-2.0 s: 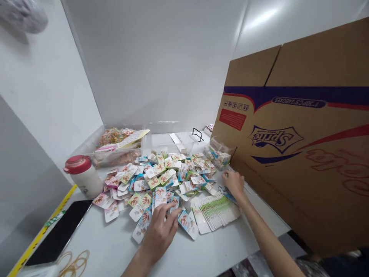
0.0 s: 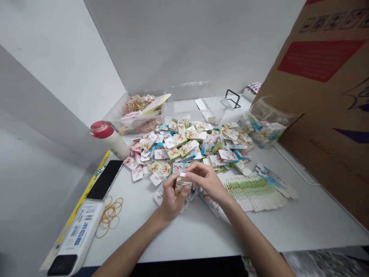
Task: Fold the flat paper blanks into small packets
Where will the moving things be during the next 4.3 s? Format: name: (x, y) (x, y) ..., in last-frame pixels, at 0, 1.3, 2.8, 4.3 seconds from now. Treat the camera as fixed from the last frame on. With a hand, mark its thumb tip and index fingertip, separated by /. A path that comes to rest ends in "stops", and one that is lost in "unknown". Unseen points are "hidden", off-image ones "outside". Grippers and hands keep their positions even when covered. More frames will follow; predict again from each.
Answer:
printed paper packet blank: (183, 185) (192, 177) hidden hidden
printed paper packet blank: hidden (262, 164) (186, 190) (197, 189)
left hand: (186, 190)/(176, 176) (200, 195)/(200, 178) (183, 188)/(194, 176) (196, 198)/(197, 185)
right hand: (185, 175)/(185, 174) (260, 165)/(256, 158) (187, 178)/(189, 174) (197, 185)/(194, 170)

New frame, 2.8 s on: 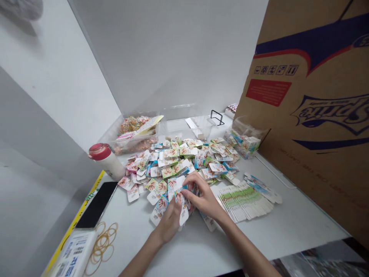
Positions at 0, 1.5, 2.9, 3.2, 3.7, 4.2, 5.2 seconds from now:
printed paper packet blank: (182, 203) (192, 201) (187, 205) (187, 204) (187, 204) (186, 206) (188, 211)
left hand: (179, 202)/(188, 189) (192, 211)/(192, 198) (189, 202)/(180, 190) (187, 201)/(181, 190) (187, 200)/(179, 189) (186, 198)/(179, 194) (186, 198)/(179, 190)
right hand: (183, 192)/(184, 187) (192, 197)/(188, 183) (191, 195)/(188, 193) (190, 196)/(185, 192) (189, 193)/(186, 190) (189, 195)/(184, 190) (190, 197)/(187, 197)

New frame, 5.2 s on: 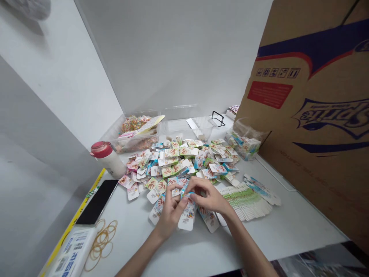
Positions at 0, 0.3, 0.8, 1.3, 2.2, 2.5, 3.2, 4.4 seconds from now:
printed paper packet blank: (187, 210) (186, 209) (185, 210) (196, 199) (195, 166) hidden hidden hidden
printed paper packet blank: hidden hidden hidden hidden hidden (259, 183) (184, 203) (186, 210)
left hand: (186, 197)/(179, 190) (185, 196)/(179, 189) (183, 196)/(178, 195) (194, 212)/(200, 202) (193, 174)/(194, 164) (188, 144)/(185, 137) (181, 192)/(185, 181) (185, 201)/(192, 198)
right hand: (190, 196)/(187, 196) (190, 197)/(185, 193) (189, 197)/(186, 196) (216, 165)/(214, 159) (228, 165)/(222, 161) (259, 184)/(258, 177) (189, 227)/(180, 212) (189, 216)/(187, 198)

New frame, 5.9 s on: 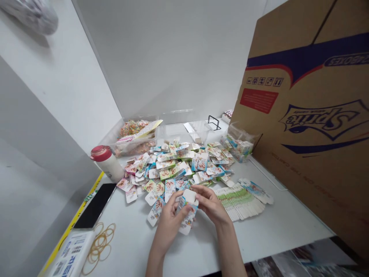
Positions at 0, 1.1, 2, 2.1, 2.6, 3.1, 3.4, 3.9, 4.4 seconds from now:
printed paper packet blank: (188, 210) (186, 211) (183, 211) (182, 211) (181, 210) (184, 180) (184, 180) (184, 180) hidden
printed paper packet blank: hidden hidden hidden hidden hidden hidden (254, 189) (254, 189) (181, 201)
left hand: (190, 204)/(184, 193) (185, 203)/(187, 204) (182, 202)/(181, 197) (180, 201)/(178, 197) (180, 199)/(180, 197) (175, 195)/(170, 181) (173, 195)/(171, 184) (185, 197)/(184, 188) (184, 203)/(186, 191)
right hand: (196, 195)/(190, 190) (192, 198)/(188, 202) (190, 206)/(184, 199) (191, 204)/(185, 194) (189, 205)/(185, 200) (199, 182)/(197, 175) (253, 193)/(256, 182) (255, 190)/(253, 190) (191, 214)/(184, 209)

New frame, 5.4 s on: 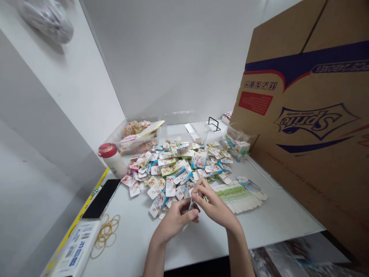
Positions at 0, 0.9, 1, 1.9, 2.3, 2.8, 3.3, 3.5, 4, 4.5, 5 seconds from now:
printed paper packet blank: (193, 202) (195, 201) (196, 201) (198, 204) (197, 213) (199, 212) (199, 213) (199, 212) (197, 209) (180, 180) (185, 181)
left hand: (200, 211)/(202, 209) (203, 210)/(205, 199) (205, 210)/(205, 200) (205, 212)/(204, 203) (203, 206)/(202, 212) (203, 207)/(198, 195) (202, 205)/(201, 202) (201, 205)/(198, 199) (197, 201)/(193, 195) (176, 188)/(168, 183) (170, 188)/(161, 180)
right hand: (193, 194)/(193, 201) (197, 190)/(199, 203) (198, 191)/(201, 204) (200, 195)/(202, 208) (200, 197)/(206, 211) (202, 197)/(198, 190) (203, 194)/(200, 199) (202, 193)/(202, 198) (204, 197)/(202, 206) (237, 183)/(236, 175) (253, 190)/(250, 188)

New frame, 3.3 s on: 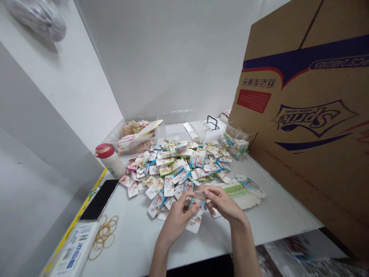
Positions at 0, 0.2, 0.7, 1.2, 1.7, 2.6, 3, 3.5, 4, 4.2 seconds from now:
printed paper packet blank: (197, 212) (197, 211) (194, 209) (178, 179) (183, 180) stops
printed paper packet blank: hidden hidden hidden hidden (167, 186) (165, 187) (173, 195) (178, 196) (188, 198) (187, 204)
left hand: (200, 205)/(200, 202) (200, 204)/(196, 198) (195, 201)/(191, 194) (174, 187)/(166, 183) (169, 188)/(159, 179) (169, 189)/(162, 179) (174, 186)/(180, 187) (178, 187)/(185, 188) (193, 204)/(197, 193) (193, 202)/(198, 196)
right hand: (202, 193)/(199, 198) (200, 193)/(200, 198) (202, 197)/(201, 205) (236, 181)/(234, 173) (252, 188)/(249, 186) (208, 215)/(205, 212) (196, 190)/(192, 190) (189, 195)/(186, 200) (191, 196)/(190, 197) (192, 198)/(195, 208)

